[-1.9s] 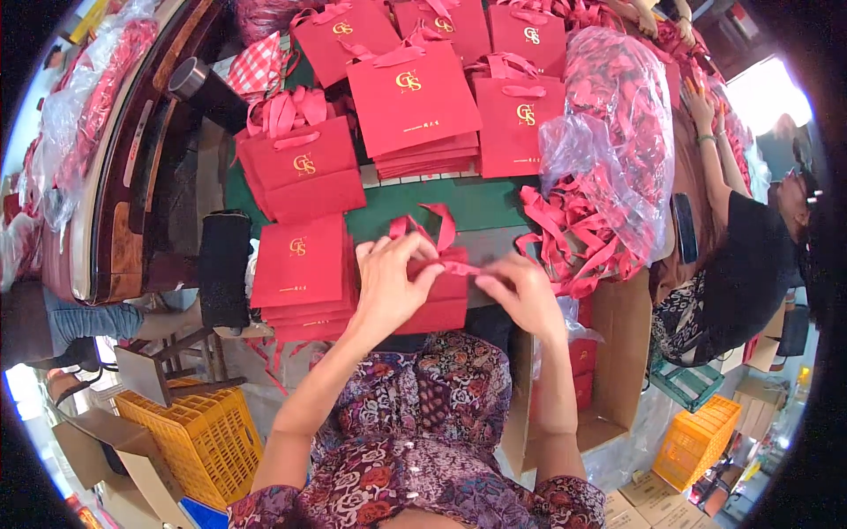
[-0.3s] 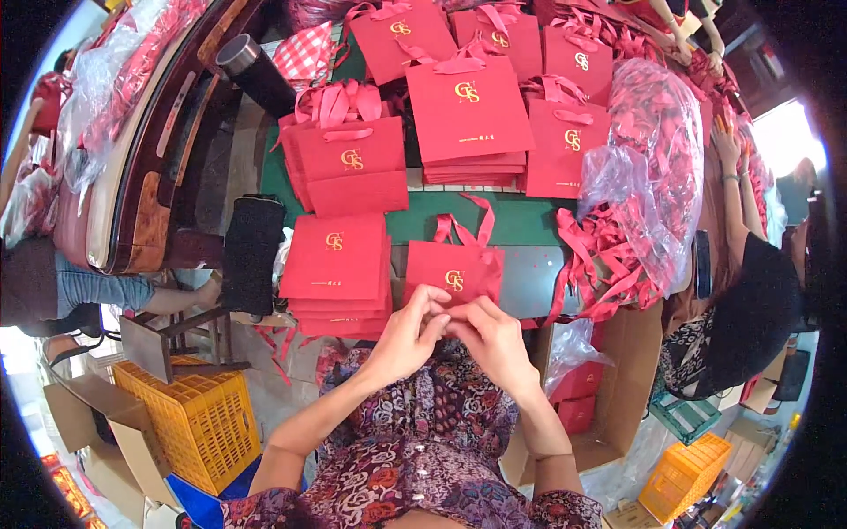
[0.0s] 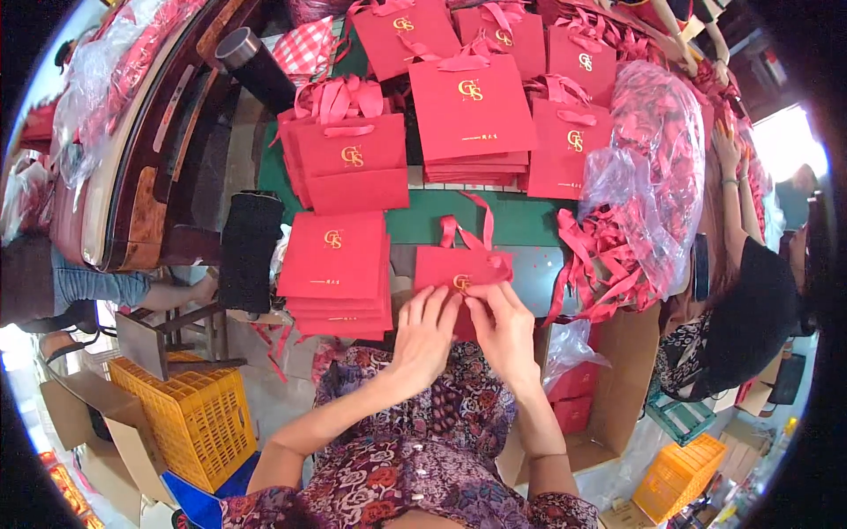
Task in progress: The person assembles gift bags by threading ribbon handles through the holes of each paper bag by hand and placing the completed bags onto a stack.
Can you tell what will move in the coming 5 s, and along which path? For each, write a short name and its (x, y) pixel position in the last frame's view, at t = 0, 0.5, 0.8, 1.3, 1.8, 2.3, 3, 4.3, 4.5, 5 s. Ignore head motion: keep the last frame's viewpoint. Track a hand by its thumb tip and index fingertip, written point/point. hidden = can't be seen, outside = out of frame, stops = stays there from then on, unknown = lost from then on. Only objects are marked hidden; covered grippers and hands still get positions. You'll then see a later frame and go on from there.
red paper gift bag: (462, 290) (463, 299) (463, 303) (462, 309) (464, 316) (470, 319) (468, 318) (475, 305) (485, 306) (447, 324)
red ribbon handle: (492, 271) (496, 267) (500, 267) (505, 279) (501, 311) (496, 342) (466, 257) (490, 263) (504, 269) (470, 288)
left hand: (450, 336)/(453, 295) (441, 287)/(441, 250) (442, 287)/(443, 263) (445, 288)/(446, 283) (445, 295)/(443, 285) (452, 301)/(450, 295) (455, 271)/(445, 256) (465, 269)/(457, 248) (472, 302)/(457, 257) (438, 311)/(418, 257)
right hand: (472, 301)/(474, 293) (470, 284)/(473, 280) (464, 283)/(470, 280) (460, 290)/(465, 292) (464, 290)/(472, 281) (460, 281)/(461, 281) (469, 268)/(477, 262) (496, 256)/(493, 253) (515, 244)/(511, 245) (534, 232)/(528, 222)

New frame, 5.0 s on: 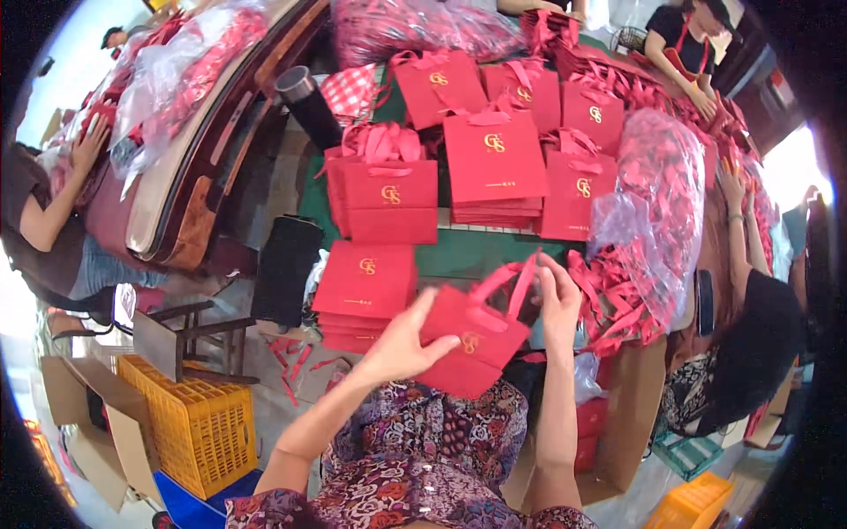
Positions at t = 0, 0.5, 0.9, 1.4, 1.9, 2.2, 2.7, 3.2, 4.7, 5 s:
red paper gift bag: (466, 341) (372, 213) stops
red paper gift bag: (364, 279) (364, 279) (364, 279) (367, 280) (368, 251) (399, 255) (480, 316) (479, 329) (468, 349) (465, 344)
red ribbon handle: (487, 315) (373, 183) (382, 181) (376, 189) stops
red ribbon handle: hidden (566, 322) (555, 345) (546, 333) (518, 307) (493, 305) (527, 309) (509, 309) (506, 342) (506, 334)
left hand: (457, 335)/(442, 287) (360, 210)/(337, 185) (353, 215)/(321, 184) (358, 319)/(372, 280) (327, 271)/(349, 257) (361, 280)/(392, 263) (477, 368)/(496, 347) (485, 318)/(489, 280) (493, 344)/(491, 333) (494, 346)/(497, 339)
right hand: (546, 270)/(541, 262) (517, 353)/(516, 346) (527, 371)/(544, 366) (519, 339)/(522, 333) (507, 320)/(519, 323) (486, 317)/(492, 302) (534, 313)/(537, 309) (507, 311)/(512, 310) (511, 326)/(511, 321) (504, 333)/(500, 330)

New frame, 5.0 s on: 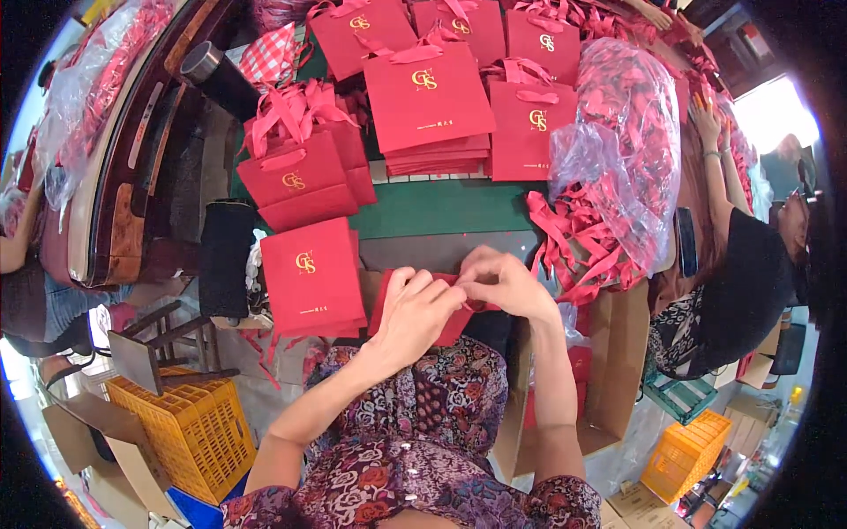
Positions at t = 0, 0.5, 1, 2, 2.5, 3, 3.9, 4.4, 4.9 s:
red paper gift bag: (421, 311) (437, 299) (425, 279) (425, 279) (422, 287) (423, 291) (433, 309) (431, 309) (433, 301)
red ribbon handle: (466, 294) (465, 275) (449, 253) (450, 261) (458, 245) (453, 250) (438, 285) (447, 291) (439, 257)
left hand: (454, 309)/(456, 300) (453, 275)/(439, 265) (446, 292)/(440, 267) (411, 318)/(405, 289) (396, 266)/(400, 239) (401, 265)/(403, 255) (422, 286)/(422, 274) (418, 287)/(421, 279) (409, 257)/(406, 241)
right hand: (464, 292)/(459, 288) (495, 290)/(497, 280) (447, 279)/(447, 272) (420, 328)/(420, 313) (423, 262)/(427, 257) (417, 268)/(427, 265) (437, 265)/(439, 262) (430, 275)/(430, 274) (448, 227)/(454, 225)

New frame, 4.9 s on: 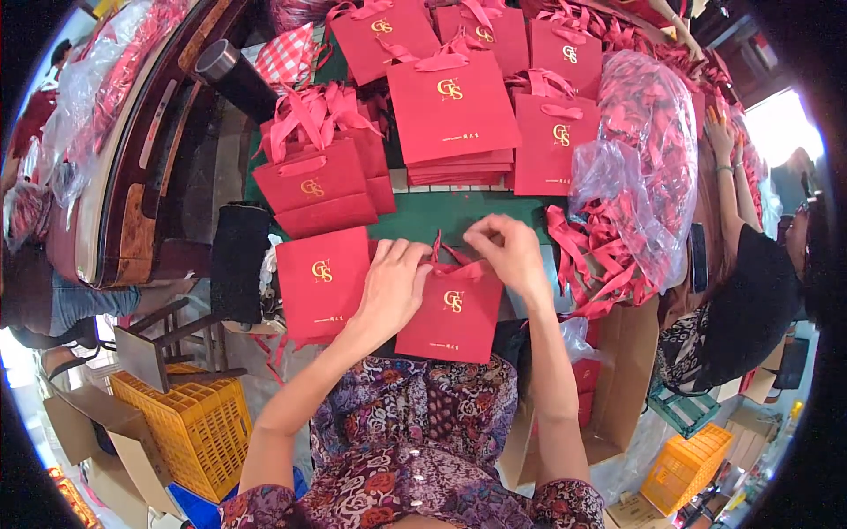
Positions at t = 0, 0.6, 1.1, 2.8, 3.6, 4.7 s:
red paper gift bag: (450, 312) (448, 311) (442, 311) (453, 290) (447, 289) (462, 316)
red ribbon handle: (458, 268) (456, 277) (457, 279) (502, 249) (437, 226) (437, 226)
red ribbon handle: hidden hidden hidden (565, 276) (529, 283) (502, 300)
left hand: (428, 267)/(426, 251) (442, 252)/(437, 244) (449, 258)/(445, 250) (484, 331)/(486, 299) (496, 340)/(498, 327) (476, 305)/(481, 277)
right hand: (468, 238)/(474, 236) (464, 244)/(468, 242) (459, 247)/(459, 246) (556, 296)/(564, 294) (507, 339)/(514, 330) (498, 304)/(502, 299)

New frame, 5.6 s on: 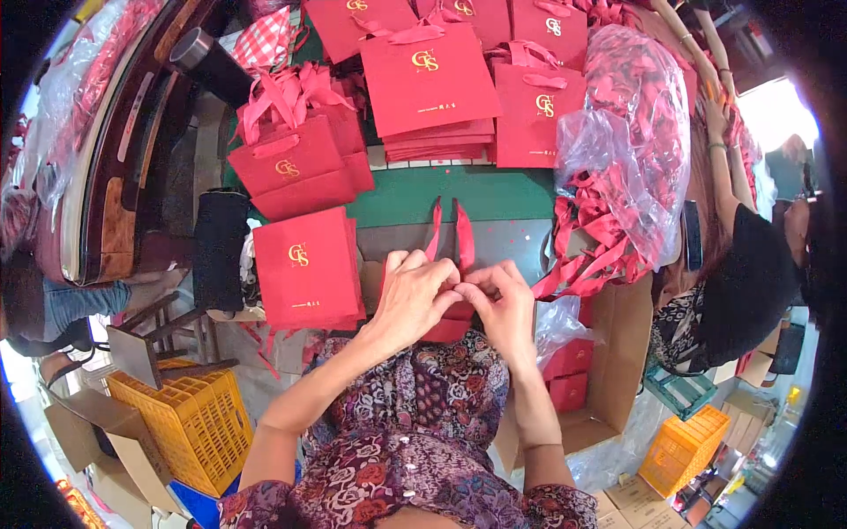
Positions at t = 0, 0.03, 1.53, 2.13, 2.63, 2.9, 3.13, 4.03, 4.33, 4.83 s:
red paper gift bag: (437, 304) (437, 305) (440, 280) (430, 271) (430, 271) (430, 271) (427, 279) (434, 292) (437, 304) (434, 303)
red ribbon handle: (463, 291) (463, 292) (480, 271) (468, 304) (479, 258) (479, 254) (483, 249) (496, 275) (449, 305) (458, 305)
left hand: (458, 296)/(451, 282) (459, 298)/(451, 285) (452, 251)/(452, 229) (439, 332)/(438, 325) (428, 308)/(428, 291) (412, 275)/(413, 262) (398, 249)/(402, 223) (414, 265)/(418, 256) (423, 276)/(424, 266) (430, 275)/(423, 268)
right hand: (464, 285)/(474, 278) (466, 286)/(474, 279) (479, 290)/(483, 279) (485, 269)/(501, 252) (435, 319)/(439, 298) (433, 288)/(439, 282) (428, 259)/(435, 256) (432, 264)/(440, 259) (443, 266)/(448, 263) (436, 264)/(435, 262)

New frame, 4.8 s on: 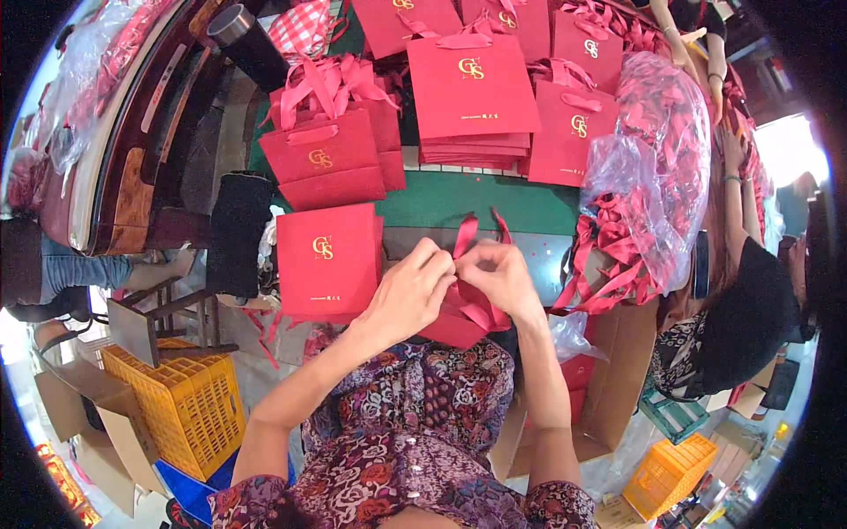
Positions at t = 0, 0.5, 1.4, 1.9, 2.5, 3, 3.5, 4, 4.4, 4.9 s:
red paper gift bag: (453, 308) (459, 311) (458, 308) (477, 299) (407, 276) (318, 164) stops
red paper gift bag: (324, 259) (324, 259) (324, 259) (324, 259) (324, 259) (324, 262) (367, 261) (450, 265) stops
red ribbon handle: (466, 235) (466, 235) (466, 235) (495, 245) (448, 205) hidden hidden hidden hidden hidden
red ribbon handle: (476, 312) (472, 310) (471, 315) (497, 308) (425, 251) (316, 132) (313, 142) stops
red ribbon handle: hidden hidden hidden hidden hidden hidden hidden (570, 276) (569, 279) (531, 267)
left hand: (451, 281)/(446, 273) (460, 276)/(444, 267) (471, 270)/(461, 268) (475, 307)/(462, 256) (384, 278)/(351, 225) (300, 159)/(277, 141) (292, 175)/(256, 160) (434, 315)/(446, 286) (442, 322)/(456, 293) (460, 283)/(483, 289)
right hand: (456, 270)/(455, 268) (472, 246)/(466, 244) (485, 259)/(484, 250) (517, 249)/(510, 250) (517, 230)/(510, 222) (372, 287)/(399, 277) (421, 275)/(432, 282) (511, 292)/(516, 297) (552, 299)/(562, 302) (480, 308)/(489, 305)

